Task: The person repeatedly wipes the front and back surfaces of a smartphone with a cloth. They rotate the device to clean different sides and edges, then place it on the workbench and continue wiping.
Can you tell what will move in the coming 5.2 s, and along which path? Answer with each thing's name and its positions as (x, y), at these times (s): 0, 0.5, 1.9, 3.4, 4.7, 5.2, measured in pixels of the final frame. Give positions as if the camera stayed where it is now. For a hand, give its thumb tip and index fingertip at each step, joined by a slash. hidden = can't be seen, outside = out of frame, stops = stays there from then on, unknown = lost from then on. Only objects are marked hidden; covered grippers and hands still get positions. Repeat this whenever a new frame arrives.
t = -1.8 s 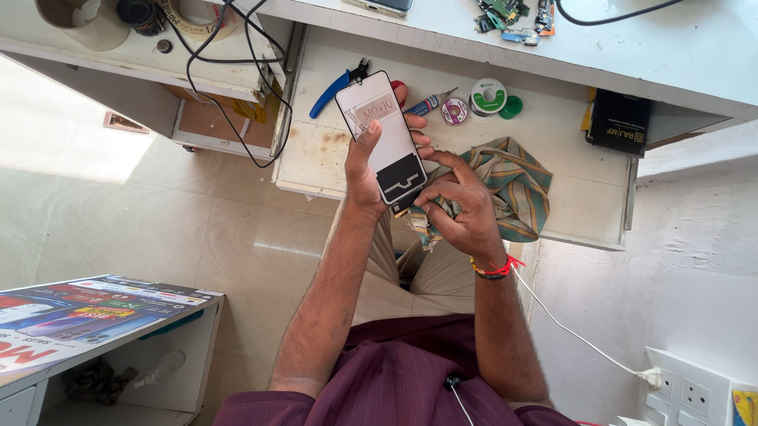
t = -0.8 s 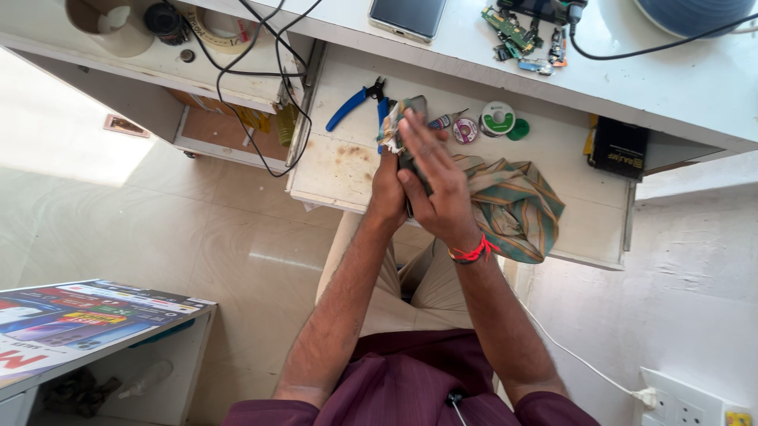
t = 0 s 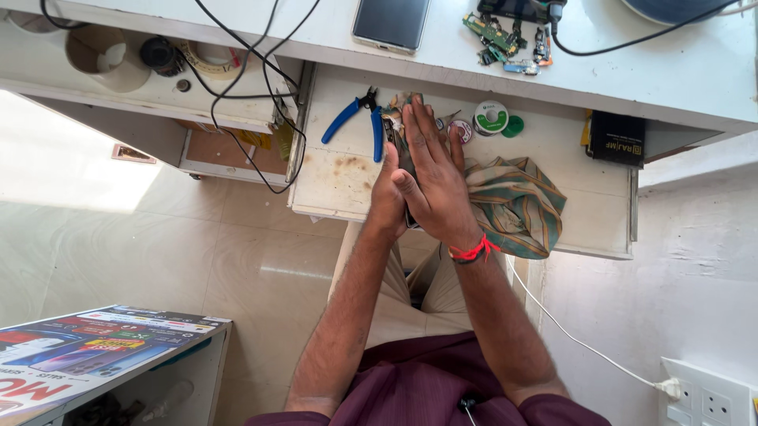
smartphone display panel: (403, 161) (408, 171) (420, 185) (424, 175) stops
green and tan striped cloth: (507, 202) (513, 203) (529, 202) (519, 203) (519, 205) (535, 204)
left hand: (385, 144)/(418, 123) (389, 148)/(420, 126) (389, 151)/(420, 134) (412, 151)/(434, 125) (410, 151)/(433, 133) (415, 149)/(440, 137)
right hand: (397, 176)/(413, 113) (392, 183)/(416, 120) (409, 172)/(428, 122) (444, 134)/(452, 100) (442, 133)/(453, 139) (452, 131)/(461, 129)

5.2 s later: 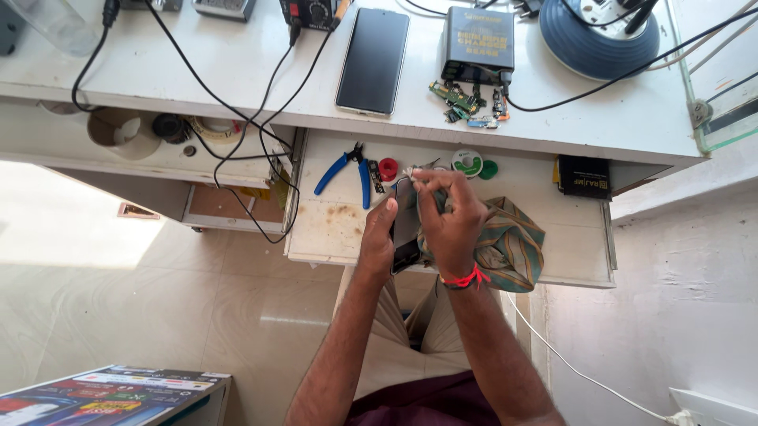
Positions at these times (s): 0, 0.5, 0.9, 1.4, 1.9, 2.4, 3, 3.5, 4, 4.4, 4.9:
smartphone display panel: (406, 221) (402, 217) (394, 221) (402, 222) (395, 215) (381, 195) (382, 211) stops
green and tan striped cloth: (500, 241) (508, 236) (510, 239) (515, 250) (508, 247) (500, 242) (491, 245) (488, 248) stops
left hand: (391, 197)/(414, 184) (385, 193)/(409, 188) (383, 192)/(410, 184) (391, 199)/(408, 180) (371, 194)/(396, 179) (345, 188)/(378, 164) (345, 197)/(376, 176) (339, 202)/(368, 177) (337, 201)/(365, 178) (336, 202)/(370, 179) (338, 201)/(372, 181)
right hand: (420, 181)/(428, 179) (413, 189)/(423, 192) (402, 212)/(407, 173) (405, 232)/(407, 167) (406, 241)/(411, 172) (390, 245)/(386, 222) (406, 250)/(401, 237) (406, 248)/(404, 237) (402, 258)/(392, 253) (404, 257)/(394, 256) (412, 246)/(401, 241)

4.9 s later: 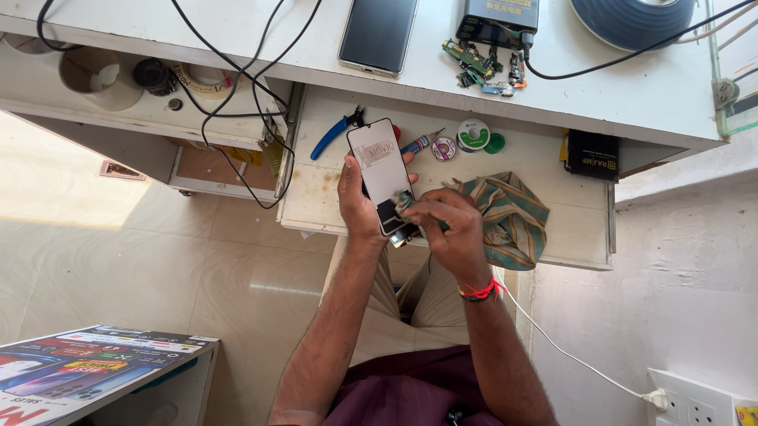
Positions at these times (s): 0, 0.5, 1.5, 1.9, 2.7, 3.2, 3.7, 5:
smartphone display panel: (384, 175) (379, 180) (383, 182) (389, 183) (395, 180) (399, 184) (408, 190) (385, 170)
green and tan striped cloth: (495, 219) (493, 219) (474, 229) (485, 225) (487, 223) (490, 218) (502, 214) (504, 212)
left hand: (341, 157)/(379, 139) (344, 161)/(373, 127) (353, 156)/(366, 124) (359, 156)/(381, 125) (372, 155)/(395, 129) (407, 172)/(409, 139) (410, 174)/(418, 148) (366, 150)/(381, 147)
right hand: (418, 210)/(407, 205) (387, 216)/(385, 195) (387, 256)/(376, 247) (395, 223)/(390, 210) (386, 180)/(384, 168) (404, 142)/(407, 129) (427, 140)/(429, 129) (439, 210)/(434, 200)

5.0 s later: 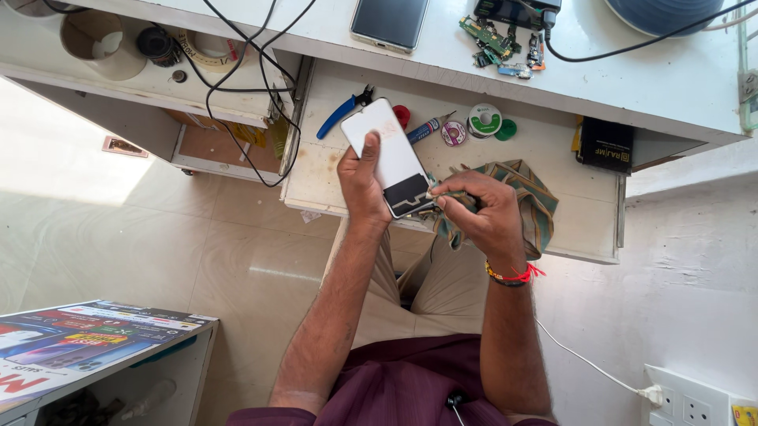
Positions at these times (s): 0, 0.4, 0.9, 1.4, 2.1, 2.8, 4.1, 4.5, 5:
smartphone display panel: (388, 157) (396, 161) (398, 166) (429, 185) (408, 182) (385, 172) (396, 160) (406, 163) (423, 178)
green and tan striped cloth: (507, 204) (509, 204) (510, 206) (526, 209) stops
left hand: (370, 136)/(385, 134) (377, 138)/(391, 134) (381, 146)/(395, 149) (431, 160)/(438, 158) (403, 152)/(410, 153) (364, 151)/(375, 150) (373, 154)/(367, 140) (385, 158)/(385, 141) (408, 170)/(406, 151)
right hand: (441, 200)/(437, 190) (446, 194)/(440, 188) (438, 201)/(437, 193) (460, 176)/(466, 164) (439, 201)/(439, 190) (445, 214)/(442, 202) (437, 211)/(446, 193) (445, 209)/(454, 198) (461, 195)/(465, 188)

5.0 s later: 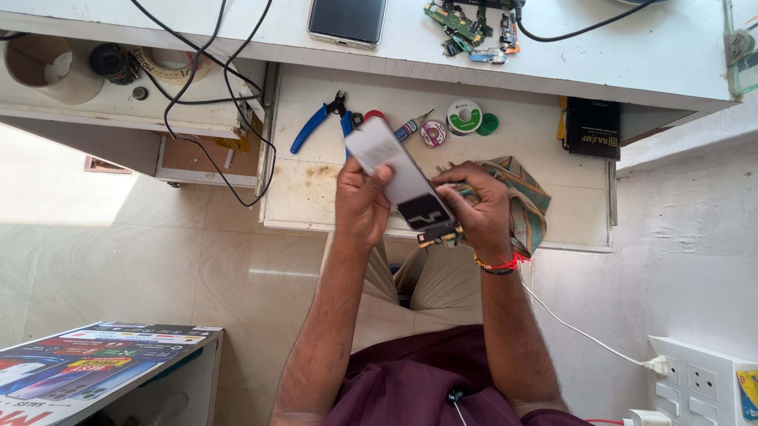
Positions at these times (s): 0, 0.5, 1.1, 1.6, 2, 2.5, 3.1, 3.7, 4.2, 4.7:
smartphone display panel: (400, 178) (376, 159) (397, 173) (385, 156) (397, 161) (397, 165) (390, 162) (383, 159) (379, 159) (389, 162)
green and tan striped cloth: (505, 201) (505, 201) (505, 201) (498, 206) (497, 208) (495, 210) (492, 210) (497, 210) (496, 207) (492, 203)
left hand: (384, 171)/(381, 151) (362, 162)/(353, 148) (431, 196)/(424, 180) (420, 178)/(399, 142) (431, 188)/(421, 167) (431, 191)/(424, 180) (425, 185)/(416, 175) (419, 180)/(408, 167) (419, 181)/(408, 168) (424, 187)/(416, 181)
right hand: (442, 191)/(445, 183) (437, 203)/(441, 184) (437, 195)/(445, 189) (467, 187)/(475, 169) (461, 181)/(477, 169) (458, 182)/(481, 180) (446, 187)/(467, 182) (422, 208)/(445, 204) (424, 201)/(452, 198) (418, 205)/(451, 194)

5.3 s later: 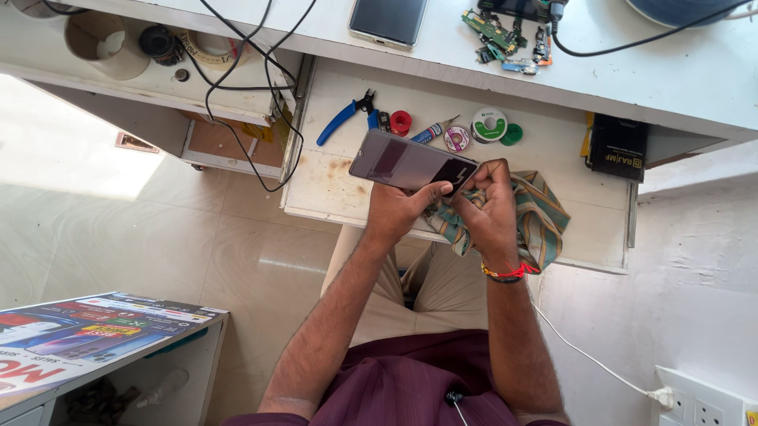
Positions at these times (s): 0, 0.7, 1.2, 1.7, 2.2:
left hand: (447, 186)/(438, 179) (445, 179)/(434, 159) (445, 180)/(437, 167) (397, 160)/(405, 154) (380, 156)/(396, 149)
right hand: (444, 193)/(473, 176) (437, 196)/(458, 166) (438, 199)/(459, 162) (444, 201)/(464, 156) (462, 200)/(470, 202)

